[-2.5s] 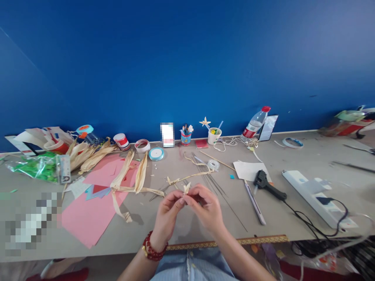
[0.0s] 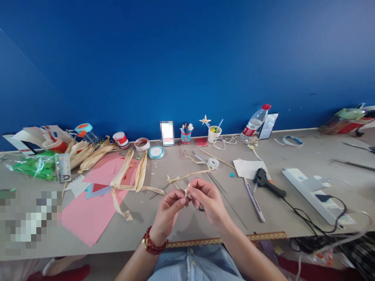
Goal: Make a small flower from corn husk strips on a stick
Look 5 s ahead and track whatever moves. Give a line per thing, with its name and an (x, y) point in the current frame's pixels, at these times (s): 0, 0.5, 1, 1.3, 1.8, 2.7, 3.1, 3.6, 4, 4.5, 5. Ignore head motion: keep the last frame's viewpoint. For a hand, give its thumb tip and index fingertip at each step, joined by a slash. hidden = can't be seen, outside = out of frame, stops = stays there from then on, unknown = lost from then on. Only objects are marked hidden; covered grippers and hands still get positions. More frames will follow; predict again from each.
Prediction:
small corn husk flower: (187, 193) (187, 193) (186, 192) (187, 195) (189, 195) (161, 187) (168, 187) (151, 186) (157, 186) (159, 185) (175, 182)
corn husk petal: hidden hidden hidden hidden hidden hidden hidden hidden hidden (182, 169) (192, 181)
left hand: (185, 199)/(184, 202) (185, 199)/(184, 201) (185, 201)/(184, 202) (186, 202)/(185, 203) (186, 202)/(185, 204) (162, 194)/(162, 196) (169, 195)/(169, 199) (152, 192)/(152, 195) (157, 193)/(157, 195) (160, 192)/(159, 194) (174, 189)/(174, 191)
right hand: (190, 187)/(191, 194) (190, 187)/(194, 197) (187, 192)/(188, 192) (188, 193)/(189, 195) (191, 185)/(185, 185) (210, 187)/(211, 190) (202, 192)/(206, 198) (196, 200)/(198, 205) (183, 180)/(182, 180) (185, 170)/(185, 173) (190, 188)/(191, 191)

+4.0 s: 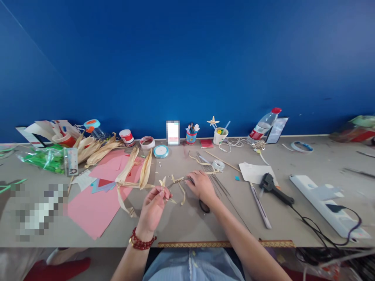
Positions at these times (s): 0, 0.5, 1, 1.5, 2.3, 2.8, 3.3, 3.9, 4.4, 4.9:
small corn husk flower: (163, 185) (165, 184) (182, 182) (191, 192) (177, 181) (180, 182) (181, 180) (184, 184) stops
black hot glue gun: (272, 187) (272, 187) (272, 187) (272, 187) (272, 187) (274, 184) (259, 191) (220, 208) (212, 205) (211, 205)
corn husk petal: hidden (187, 169) (199, 182) (195, 186) (183, 179) (182, 177) (183, 176) (186, 178) stops
left hand: (163, 192)/(163, 194) (166, 191)/(165, 193) (180, 189)/(180, 191) (189, 193)/(189, 195) (180, 189)/(180, 188) (179, 188)/(179, 189) (180, 187)/(180, 188) (183, 187)/(183, 185) stops
right hand: (188, 181)/(187, 180) (191, 170)/(191, 174) (197, 189)/(197, 191) (194, 200)/(197, 204) (279, 196)/(278, 187) (276, 191)/(277, 185) unknown

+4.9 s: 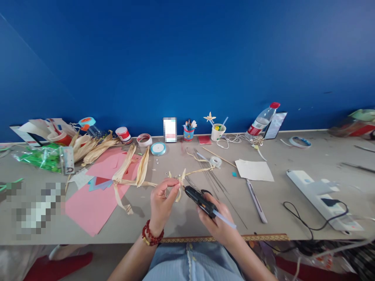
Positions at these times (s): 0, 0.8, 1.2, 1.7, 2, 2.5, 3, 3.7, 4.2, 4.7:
small corn husk flower: (180, 182) (178, 181) (179, 182) (185, 184) (184, 186) (192, 191) (190, 187) stops
black hot glue gun: (202, 202) (206, 201) (265, 179) (268, 181) stops
corn husk petal: (183, 176) (180, 174) (182, 175) (188, 179) (188, 184) (193, 205) (194, 198) (196, 191) stops
left hand: (178, 185)/(180, 185) (175, 184)/(177, 183) (176, 186)/(177, 184) (182, 189)/(182, 190) (182, 192)/(182, 193) (189, 199)/(188, 201) (188, 195)/(187, 198) stops
right hand: (201, 208)/(202, 209) (208, 207)/(207, 203) (261, 184)/(266, 181) (244, 182)/(245, 179) (221, 183)/(218, 183) (200, 201)/(196, 195) (204, 195)/(201, 198) (206, 194)/(201, 196) stops

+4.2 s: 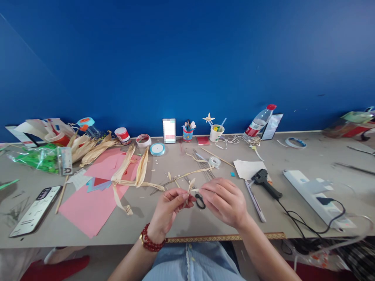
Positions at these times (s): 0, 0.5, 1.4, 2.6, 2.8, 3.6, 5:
small corn husk flower: (191, 186) (191, 186) (191, 187) (191, 187) (192, 187) (192, 191) (194, 193)
corn husk petal: (196, 190) (196, 190) (196, 190) (198, 188) (198, 188) (198, 196) (200, 198)
right hand: (205, 194)/(199, 194) (205, 194)/(199, 193) (203, 196)/(198, 198) (193, 196)/(195, 193) (193, 195)/(196, 196) (191, 198)/(194, 196) (195, 200)/(198, 190)

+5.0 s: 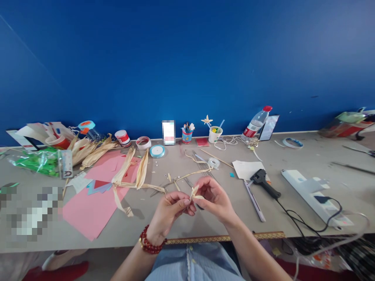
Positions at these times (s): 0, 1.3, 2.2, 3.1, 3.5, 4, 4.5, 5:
right hand: (195, 199)/(198, 190) (192, 197)/(194, 200) (194, 200)/(194, 198) (192, 197)/(194, 199) (194, 198)/(194, 202) stops

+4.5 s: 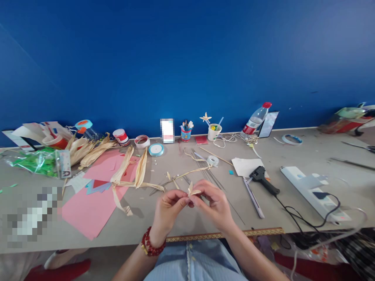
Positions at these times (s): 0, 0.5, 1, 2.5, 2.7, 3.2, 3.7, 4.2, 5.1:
left hand: (191, 197)/(189, 200) (191, 197)/(189, 200) (191, 196)/(189, 200) (190, 198)/(189, 199) (192, 199)/(189, 200) (191, 199)/(189, 200) (190, 196)/(189, 197) (190, 191)/(190, 193) (189, 191)/(187, 192)
right hand: (191, 195)/(191, 201) (191, 195)/(192, 202) (191, 194)/(192, 201) (192, 196)/(193, 198) stops

